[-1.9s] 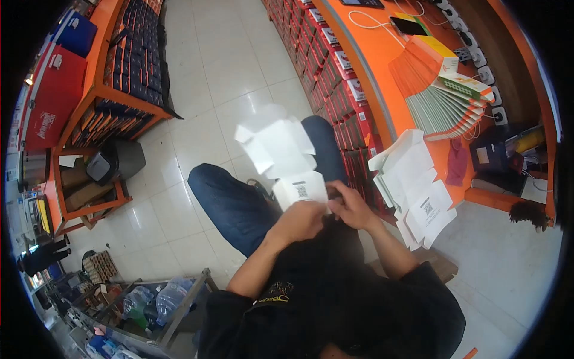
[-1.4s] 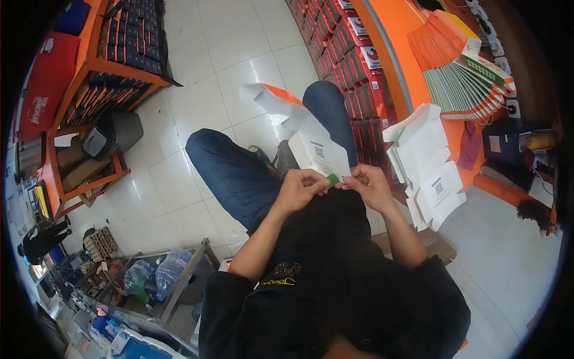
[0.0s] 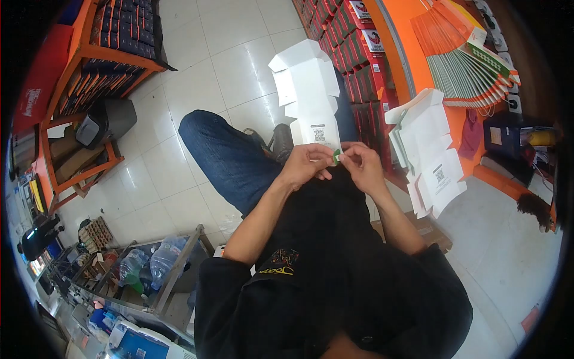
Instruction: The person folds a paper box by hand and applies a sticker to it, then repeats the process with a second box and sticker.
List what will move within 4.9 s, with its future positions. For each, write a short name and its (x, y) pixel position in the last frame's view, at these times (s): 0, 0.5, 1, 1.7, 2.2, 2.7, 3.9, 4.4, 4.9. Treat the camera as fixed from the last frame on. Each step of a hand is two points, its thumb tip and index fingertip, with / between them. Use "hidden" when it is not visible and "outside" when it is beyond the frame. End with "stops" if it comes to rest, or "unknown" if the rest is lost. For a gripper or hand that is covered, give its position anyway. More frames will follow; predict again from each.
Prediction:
orange, green and white paper box: (314, 101) (314, 103) (314, 101) (303, 101) (321, 113) (315, 117) stops
left hand: (333, 158)/(334, 156) (336, 165)/(335, 161) (331, 160)/(330, 158) (334, 126)/(323, 113) (332, 134)/(326, 132) (325, 119)/(326, 114) (320, 121)/(318, 115) stops
right hand: (341, 156)/(343, 158) (342, 161)/(346, 162) (340, 160)/(340, 157) (323, 167)/(329, 165) (344, 113)/(345, 111) (337, 105)/(337, 103) (329, 110)/(331, 109) stops

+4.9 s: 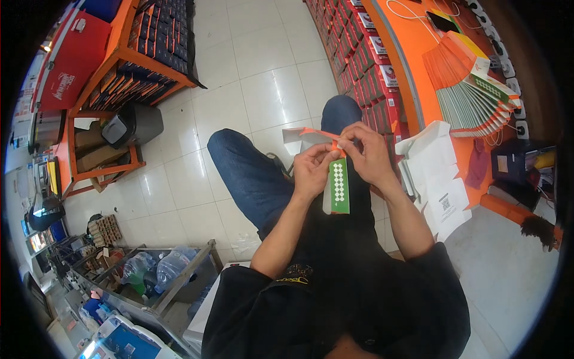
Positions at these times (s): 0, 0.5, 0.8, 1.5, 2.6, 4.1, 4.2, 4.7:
orange, green and white paper box: (332, 148) (331, 155) (335, 156) (334, 155) (330, 158) (319, 162) (318, 164) (324, 164)
left hand: (337, 151)/(337, 147) (337, 160)/(339, 154) (339, 161)/(340, 154) (334, 158)/(338, 154) (331, 160)/(332, 160) (334, 167)/(336, 159) (333, 171)/(334, 163) (333, 172)/(334, 168)
right hand: (343, 141)/(345, 140) (342, 149)/(344, 147) (345, 149)/(348, 148) (343, 149)/(344, 148) (344, 157)/(345, 153) (341, 164)/(342, 163) (341, 167)/(342, 166) (340, 163)/(341, 158)

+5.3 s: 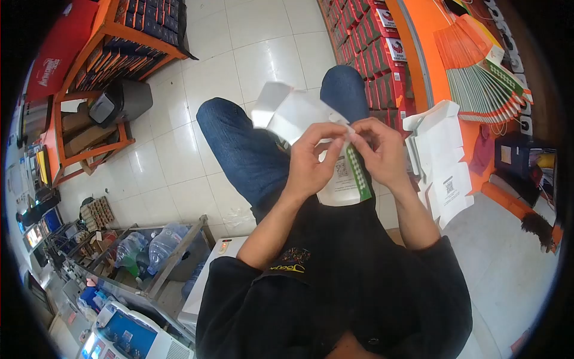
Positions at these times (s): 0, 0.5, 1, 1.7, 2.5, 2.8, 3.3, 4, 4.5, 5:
orange, green and white paper box: (321, 127) (333, 131) (332, 131) (332, 139) (336, 152) (341, 159) (343, 149) (316, 150) (315, 139) (338, 163)
left hand: (340, 143)/(344, 129) (340, 145)/(343, 132) (331, 143)/(332, 132) (332, 139)/(334, 134) (335, 139)/(338, 133) (336, 137)/(336, 134) (340, 136)/(339, 132) (322, 137)/(323, 134) (316, 133)/(316, 130) (343, 149)/(338, 143)
right hand: (353, 137)/(352, 132) (349, 146)/(347, 142) (341, 143)/(341, 135) (340, 143)/(341, 134) (343, 141)/(341, 137) (351, 137)/(348, 134) (355, 137)/(353, 133) (331, 138)/(333, 135) (323, 133)/(326, 130) (335, 115)/(346, 112)

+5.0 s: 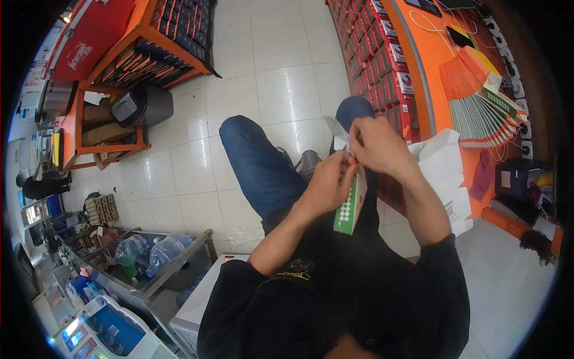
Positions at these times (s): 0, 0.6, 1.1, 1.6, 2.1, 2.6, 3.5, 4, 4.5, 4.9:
orange, green and white paper box: (348, 180) (343, 163) (338, 162) (329, 158) (325, 152) (324, 148) (328, 161) (333, 162) (331, 156) (326, 143)
left hand: (353, 167)/(349, 162) (351, 162)/(354, 155) (346, 165)/(346, 161) (338, 165)/(338, 158) (340, 163)/(338, 147) (302, 155)/(301, 143) (322, 158)/(324, 149) (328, 156)/(328, 149) (332, 149)/(329, 135) (314, 141)/(327, 128)
right hand: (348, 138)/(358, 136) (362, 150)/(363, 149) (355, 163)/(358, 160) (347, 161)/(347, 158) (345, 160)/(348, 156) (346, 159)/(351, 157) (333, 152)/(331, 146) (340, 152)/(339, 145) (338, 151)/(340, 146) (346, 150)/(353, 151)

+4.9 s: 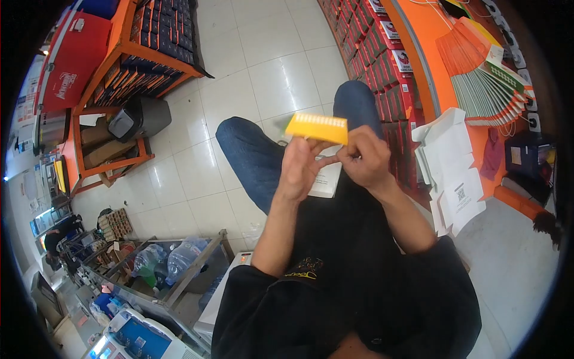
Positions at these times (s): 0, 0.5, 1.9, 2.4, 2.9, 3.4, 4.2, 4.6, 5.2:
orange, green and white paper box: (321, 142) (311, 151) (305, 143) (318, 145) (310, 157) (307, 155) (312, 149) (316, 148) (318, 149)
left hand: (306, 143)/(320, 126) (346, 188)/(338, 186) (353, 152)/(352, 138) (352, 161)/(343, 147) (349, 178)/(348, 173) (347, 175)/(348, 171) (347, 174)/(347, 169) (348, 175)/(349, 174) (352, 177)/(352, 174)
right hand: (345, 145)/(352, 145) (346, 165)/(354, 159) (372, 151)/(373, 146) (366, 150)/(364, 149) (357, 163)/(356, 161) (354, 163)/(354, 161) (351, 163)/(353, 166) (356, 171)/(359, 169) (358, 171)/(362, 171)

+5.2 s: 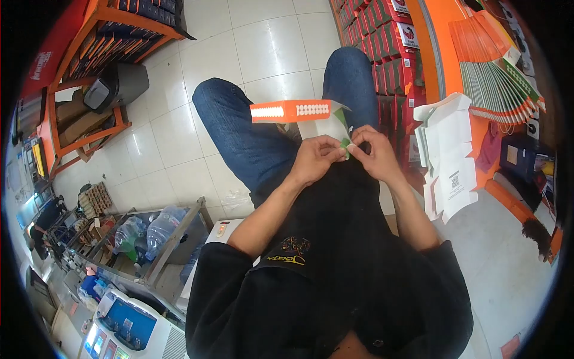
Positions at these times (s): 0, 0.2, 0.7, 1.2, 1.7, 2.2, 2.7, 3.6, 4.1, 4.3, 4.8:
orange, green and white paper box: (307, 117) (307, 111) (312, 113) (315, 109) (315, 108) (314, 107) (312, 105) (300, 132) (313, 120) stops
right hand: (351, 145)/(355, 145) (350, 149)/(354, 149) (347, 163)/(351, 161) (349, 149)/(348, 148) (346, 148)/(348, 149) (345, 148)/(348, 151) (344, 145)/(348, 149) (347, 153)/(347, 151) stops

